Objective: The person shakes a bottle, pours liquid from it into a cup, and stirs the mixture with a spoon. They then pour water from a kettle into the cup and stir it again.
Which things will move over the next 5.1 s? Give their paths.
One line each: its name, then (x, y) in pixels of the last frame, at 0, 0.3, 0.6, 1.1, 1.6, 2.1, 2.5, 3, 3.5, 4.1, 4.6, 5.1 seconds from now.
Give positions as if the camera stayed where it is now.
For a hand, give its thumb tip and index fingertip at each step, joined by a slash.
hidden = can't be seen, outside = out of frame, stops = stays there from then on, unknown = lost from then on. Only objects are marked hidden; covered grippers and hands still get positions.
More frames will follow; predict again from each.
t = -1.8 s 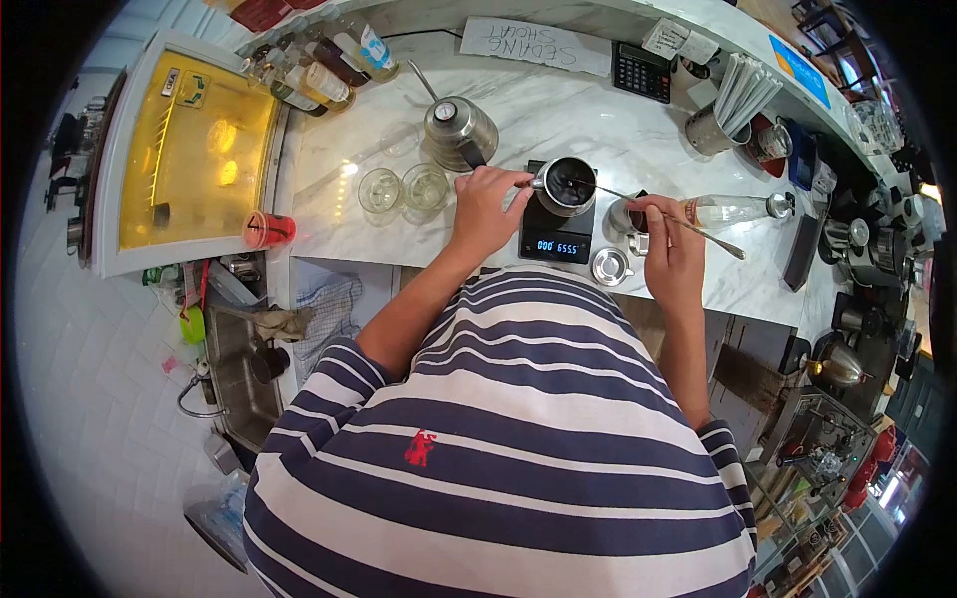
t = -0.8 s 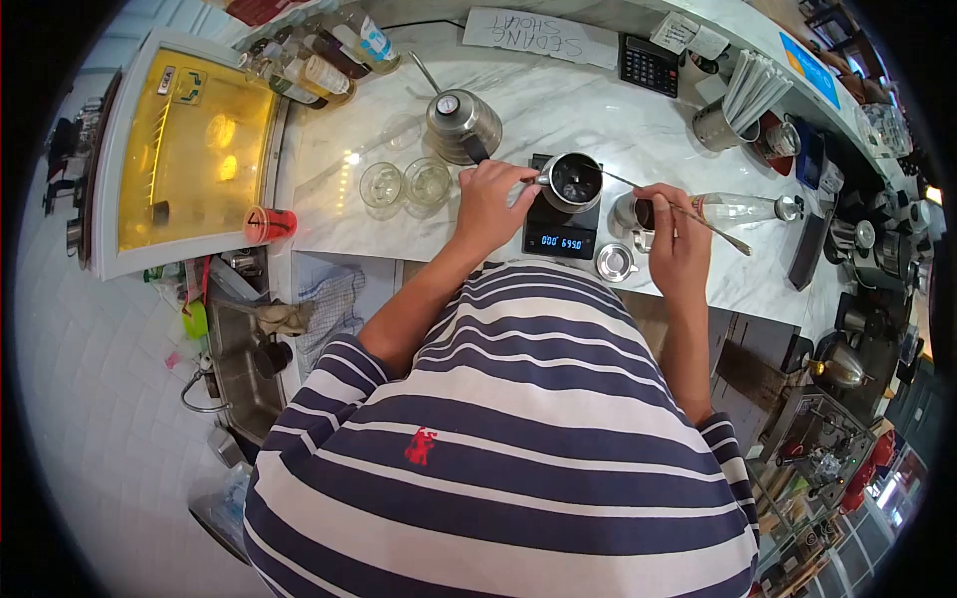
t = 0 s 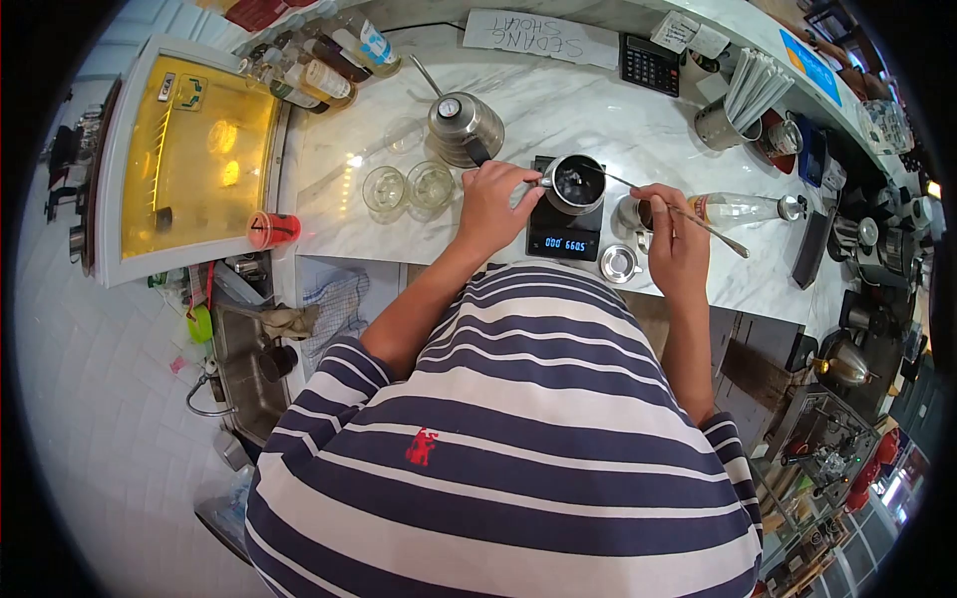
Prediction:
long metal bar spoon: (662, 202) (666, 215) (669, 214) (660, 224) (664, 245) (694, 246) (737, 267) (723, 257) (704, 256) stops
left hand: (540, 193)/(536, 177) (542, 193)/(539, 177) (540, 191)/(535, 178) (539, 196)/(538, 178) (531, 212)/(530, 195) (532, 255)/(529, 238) (575, 300)/(572, 282) (597, 310)/(594, 293) (597, 307)/(593, 291) (609, 313)/(604, 300) (564, 301)/(557, 287) (432, 256)/(424, 245)
right hand: (654, 197)/(641, 194) (659, 209)/(645, 203) (664, 208)/(652, 203) (655, 217)/(644, 209) (665, 233)/(651, 225) (737, 258)/(715, 239) (759, 270)/(744, 256) (718, 236)/(708, 232) (688, 239)/(685, 231) (648, 273)/(650, 265) (621, 289)/(621, 272) (481, 226)/(485, 201)

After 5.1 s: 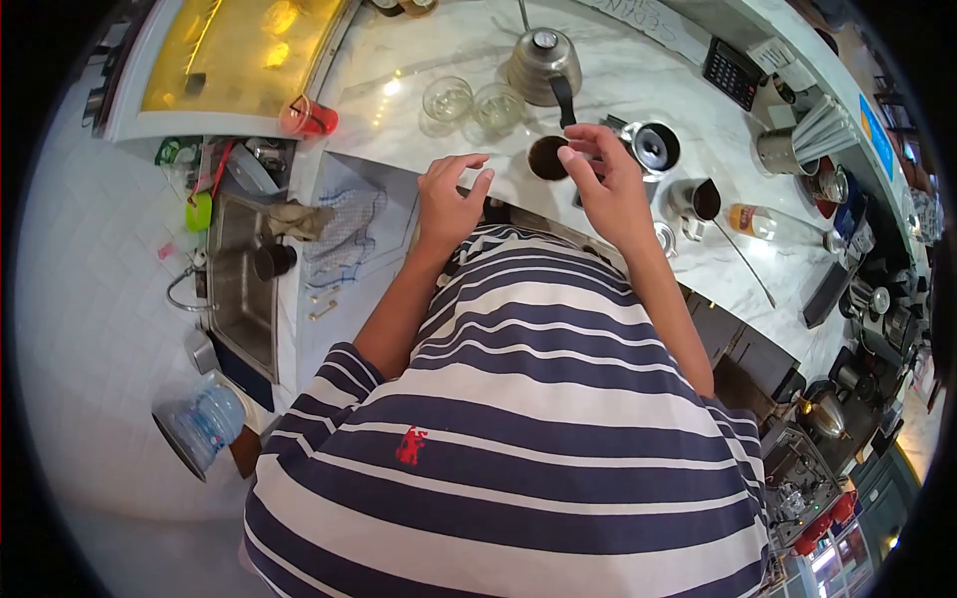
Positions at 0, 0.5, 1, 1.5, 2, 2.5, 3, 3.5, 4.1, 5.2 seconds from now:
steel gooseneck kettle: (544, 67) (545, 68) (552, 51) (595, 72) (663, 268) (681, 287) stops
left hand: (489, 174)/(484, 160) (419, 114)/(417, 101) (423, 114)/(423, 101) (451, 133)/(450, 118) (548, 199)/(551, 183) (578, 208)/(579, 193) (577, 209)/(578, 193) (578, 212)/(579, 195) (574, 208)/(574, 192) (573, 205)/(576, 187)
right hand: (564, 152)/(571, 131) (549, 76)/(557, 98) (567, 66)/(565, 89) (648, 129)/(632, 153) (694, 332)/(691, 324) (705, 330)/(708, 326) (705, 326)/(709, 322) stops

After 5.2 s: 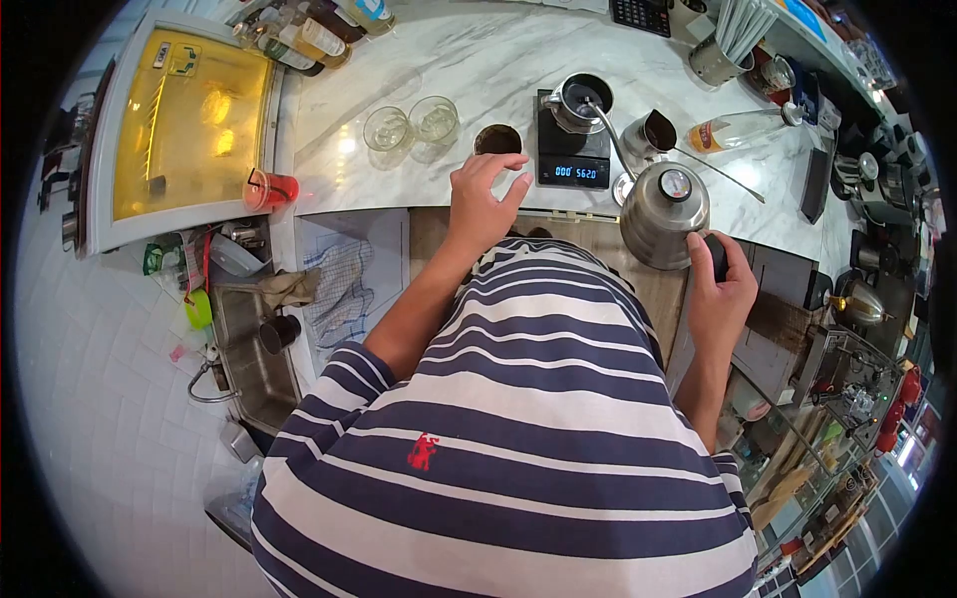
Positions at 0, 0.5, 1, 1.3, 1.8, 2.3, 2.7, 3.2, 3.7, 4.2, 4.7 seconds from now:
steel gooseneck kettle: (665, 214) (669, 203) (668, 213) (669, 203) (669, 210) (675, 211) (664, 208) (644, 198) (527, 113) (438, 39) (447, 44)
left hand: (526, 178)/(523, 161) (520, 177)/(516, 162) (532, 177)/(527, 161) (527, 177)/(523, 162) (529, 178)/(525, 163) (528, 178)/(524, 162) (530, 176)/(526, 161) (496, 165)/(491, 149) (405, 145)/(397, 132) (351, 131)/(344, 121) (339, 129)/(335, 119)
right hand: (694, 235)/(704, 233) (698, 220)/(708, 220) (697, 232)/(707, 230) (698, 221)/(708, 220) (698, 228)/(708, 225) (703, 229)/(713, 227) (706, 228)/(707, 226) (708, 230)/(706, 222) (621, 127)/(613, 122) (484, 35)/(490, 38) (468, 42)/(481, 47)

